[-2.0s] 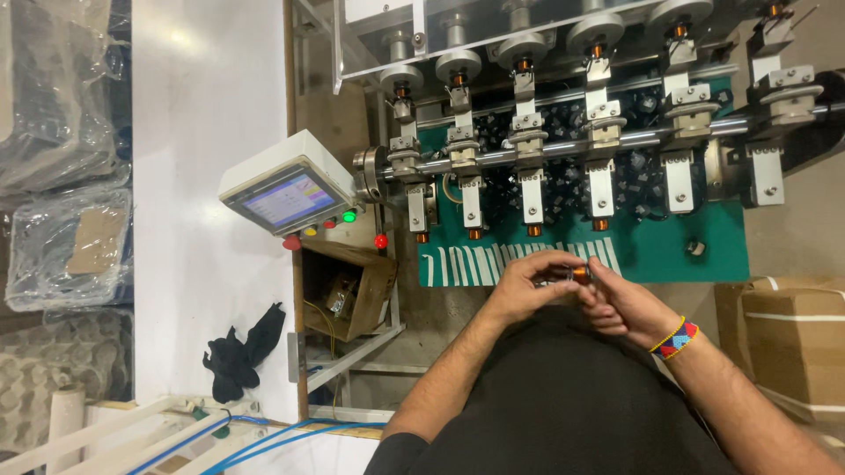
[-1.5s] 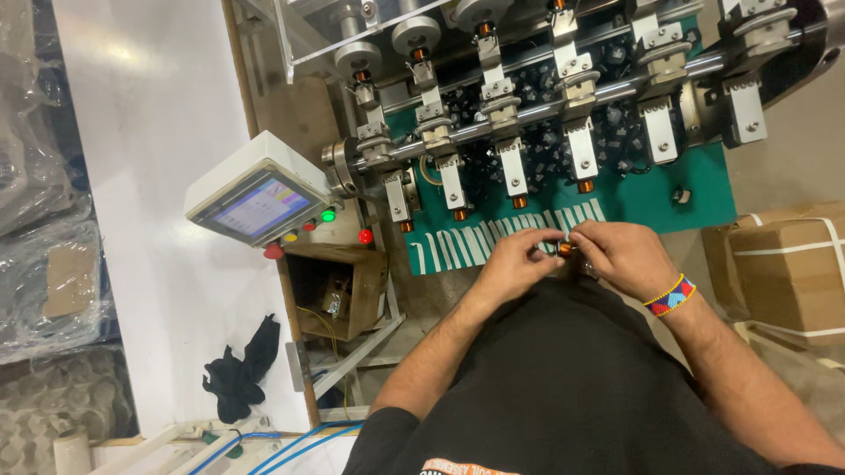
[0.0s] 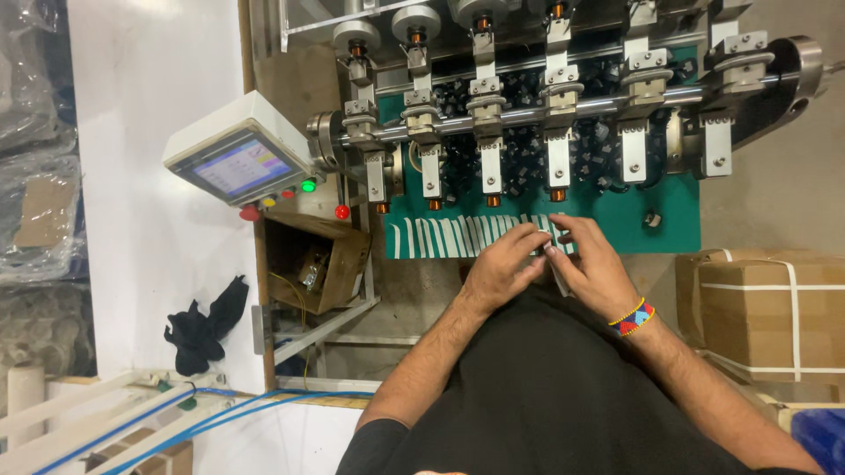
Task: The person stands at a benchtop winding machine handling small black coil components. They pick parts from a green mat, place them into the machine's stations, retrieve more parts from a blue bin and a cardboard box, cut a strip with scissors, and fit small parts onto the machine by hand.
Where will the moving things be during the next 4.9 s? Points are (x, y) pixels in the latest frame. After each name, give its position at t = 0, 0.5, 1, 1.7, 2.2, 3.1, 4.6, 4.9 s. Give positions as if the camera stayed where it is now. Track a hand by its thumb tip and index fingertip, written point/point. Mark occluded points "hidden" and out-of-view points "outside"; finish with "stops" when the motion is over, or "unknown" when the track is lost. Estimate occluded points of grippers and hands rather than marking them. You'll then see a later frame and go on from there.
small black bobbin with copper coil: (545, 241) (503, 241) (502, 271) (565, 262) (603, 259) (640, 207) stops
small black bobbin with copper coil: (557, 195) (557, 195) (557, 195) (557, 195) (557, 195) (557, 195) (551, 230) (521, 241)
white tape strip: (557, 270) (515, 257) (502, 274) hidden hidden hidden hidden hidden
left hand: (543, 263)/(546, 233) (492, 247)/(502, 230) (490, 264)/(512, 261) (568, 273)/(560, 236) (564, 254)/(553, 259) (550, 210)/(548, 213) (542, 241)/(541, 220) (516, 252)/(513, 235)
right hand: (555, 253)/(556, 226) (530, 274)/(535, 271) (517, 264)/(519, 252) (576, 274)/(572, 261) (604, 261)/(607, 252) (570, 213)/(562, 198) (543, 270)/(542, 276) (562, 243)/(563, 226)

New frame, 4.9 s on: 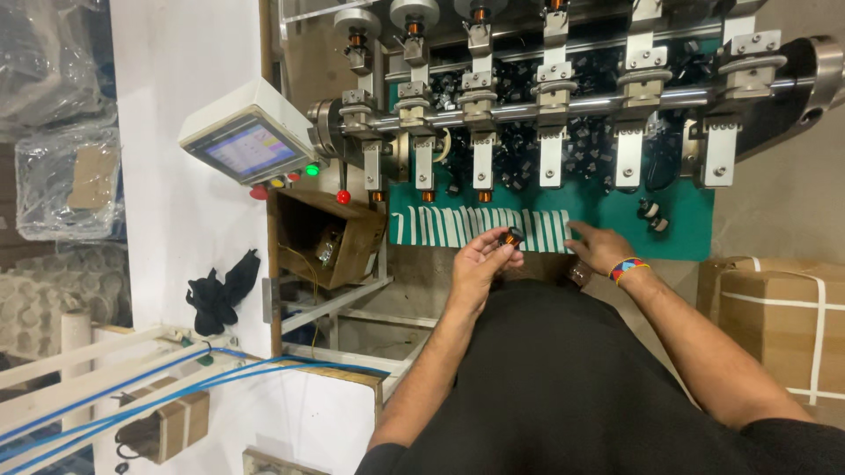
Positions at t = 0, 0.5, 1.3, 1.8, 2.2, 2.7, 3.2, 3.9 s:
small black bobbin with copper coil: (512, 237) (503, 265) (482, 259) (513, 256) (537, 262) (534, 260) (521, 264) (499, 251)
left hand: (508, 248)/(508, 230) (500, 276)/(500, 257) (483, 268)/(488, 249) (514, 263)/(519, 246) (535, 271)/(539, 253) (535, 268)/(536, 251) (522, 271)/(525, 254) (505, 258)/(508, 239)
right hand: (563, 241)/(566, 223) (578, 211)/(548, 190) (577, 210)/(550, 194) (630, 291)/(631, 288) (587, 228)/(569, 195) (612, 272)/(595, 250) (597, 250)/(579, 217) (560, 211)/(564, 200)

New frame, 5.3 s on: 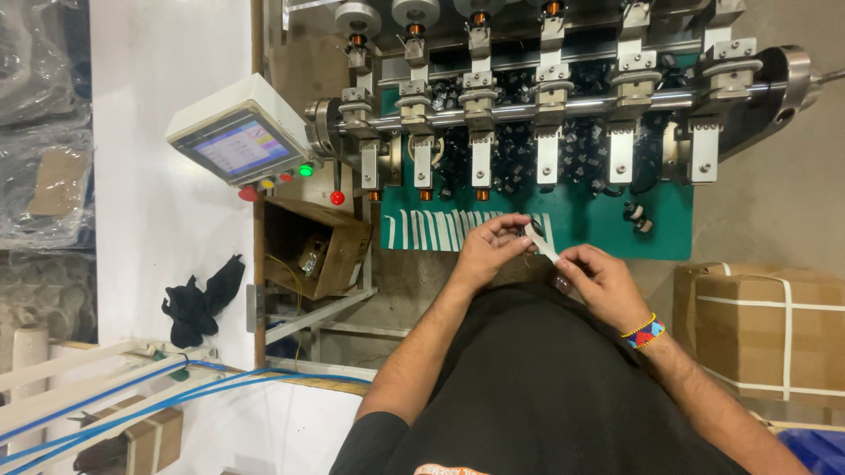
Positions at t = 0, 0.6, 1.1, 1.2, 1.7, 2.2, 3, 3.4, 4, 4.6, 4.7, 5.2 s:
small black bobbin with copper coil: (532, 230) (509, 250) (494, 254) (503, 259) (618, 224) stops
small black bobbin with copper coil: (482, 194) (482, 194) (482, 194) (482, 194) (482, 194) (482, 194) (489, 253) (516, 251) (530, 224) (484, 244) (479, 247) (502, 234)
white tape strip: (543, 245) (522, 248) hidden hidden hidden hidden hidden hidden hidden hidden hidden hidden
white tape strip: (548, 228) (548, 228) (548, 228) (548, 228) (548, 228) (548, 228) (548, 228) (548, 228) (548, 228) (548, 228) (545, 234) (500, 263)
left hand: (527, 240)/(530, 220) (506, 268)/(512, 225) (499, 269)/(495, 227) (508, 267)/(506, 237) (472, 182)/(494, 154) (458, 200)/(473, 209) (480, 269)/(493, 240) (506, 260)/(517, 234) (531, 236)/(529, 212) (485, 255)/(482, 235) (482, 259)/(478, 240) (500, 254)/(510, 218)
right hand: (564, 264)/(561, 262) (530, 243)/(525, 232) (501, 271)/(501, 249) (507, 278)/(507, 257) (616, 224)/(622, 214) (527, 239)/(527, 221) (510, 244)/(508, 273) (535, 241)/(523, 278) (541, 246)/(542, 256) (544, 216)/(546, 206) (543, 216)/(544, 212) (511, 240)/(516, 226)

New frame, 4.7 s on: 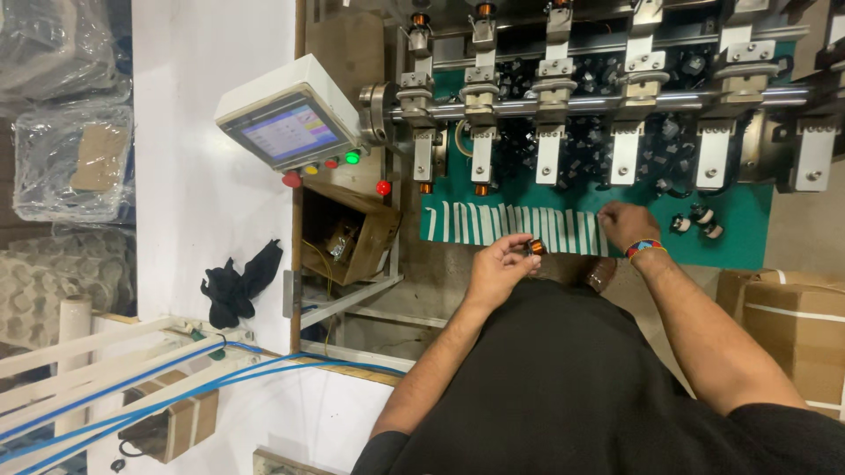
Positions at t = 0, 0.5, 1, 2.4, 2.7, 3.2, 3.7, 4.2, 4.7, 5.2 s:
small black bobbin with copper coil: (535, 247) (570, 236) (594, 240) (651, 220) (664, 203) stops
small black bobbin with copper coil: (481, 190) (481, 190) (481, 190) (481, 190) (481, 190) (480, 220) (542, 227) (604, 242) (555, 229) (521, 243)
white tape strip: (602, 235) (569, 268) (604, 252) hidden hidden hidden hidden hidden hidden hidden
left hand: (535, 258)/(530, 238) (562, 257)/(577, 219) (578, 245)/(588, 227) (494, 168)/(479, 151) (466, 198)/(469, 197) (482, 234)/(479, 212) (546, 240)/(554, 213) (594, 255)/(592, 226) (555, 239)/(548, 217) (531, 256)/(523, 230)
right hand: (598, 214)/(598, 209) (574, 242)/(579, 227) (615, 264)/(613, 258) (639, 226)/(649, 207) (543, 242)/(544, 222) (501, 210)/(498, 231) (580, 227)/(565, 260) (616, 235)/(620, 239) (583, 252)/(579, 249) (579, 236)/(580, 233)

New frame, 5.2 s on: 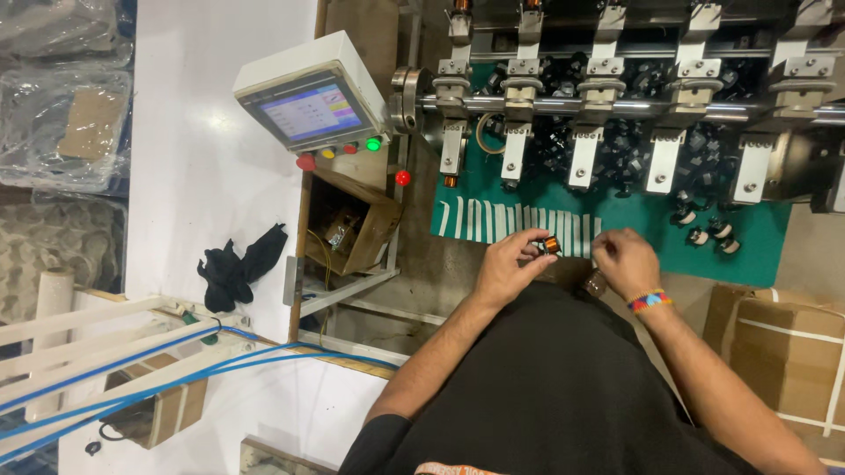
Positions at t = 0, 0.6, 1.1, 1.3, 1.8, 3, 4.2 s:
small black bobbin with copper coil: (548, 245) (586, 244) (608, 251) (609, 257) (623, 257) (667, 234) (667, 234)
small black bobbin with copper coil: (449, 181) (449, 181) (449, 181) (449, 181) (449, 181) (448, 181) (622, 237)
white tape strip: (597, 235) (591, 270) (611, 256) (618, 258) (634, 259) hidden hidden
left hand: (552, 259)/(546, 232) (581, 261)/(592, 233) (595, 247)/(609, 241) (613, 258)/(619, 234) (639, 274)/(636, 221) (468, 211)/(475, 210) (595, 243)/(605, 219)
right hand: (597, 242)/(597, 239) (595, 270)/(601, 258) (635, 253)/(636, 246) (645, 247)/(650, 232) (655, 257)/(652, 246) (462, 187)/(455, 189) (619, 254)/(614, 256)

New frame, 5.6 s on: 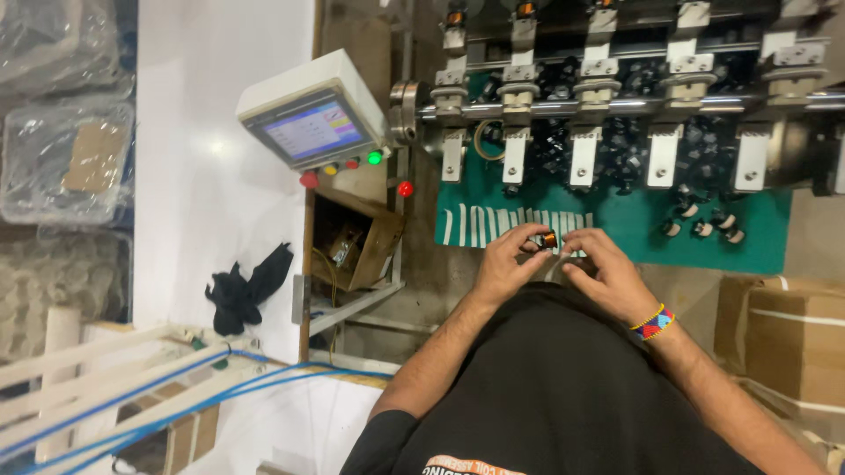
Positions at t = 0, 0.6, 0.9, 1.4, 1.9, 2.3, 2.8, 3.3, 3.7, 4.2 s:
small black bobbin with copper coil: (545, 240) (577, 227) (590, 228) (646, 253) (678, 262) (686, 272) (641, 268) (714, 240) stops
white tape strip: (556, 257) (586, 251) (594, 254) (638, 256) (682, 262) (697, 275) hidden hidden hidden hidden
left hand: (549, 253)/(546, 224) (574, 243)/(579, 216) (582, 243)/(588, 217) (614, 249)/(627, 241) (665, 288)/(670, 227) (684, 292)/(692, 228) (642, 268)/(617, 228) (629, 201)/(580, 160) (582, 178)/(586, 157) (581, 179)/(585, 160)
right hand: (569, 266)/(565, 253) (588, 284)/(578, 295) (611, 255)/(594, 271) (661, 251)/(661, 245) (690, 259)/(677, 252) (693, 266)/(688, 261) (650, 267)/(655, 263) (675, 250)/(690, 248) (641, 324)/(641, 326) (640, 324)/(638, 323)

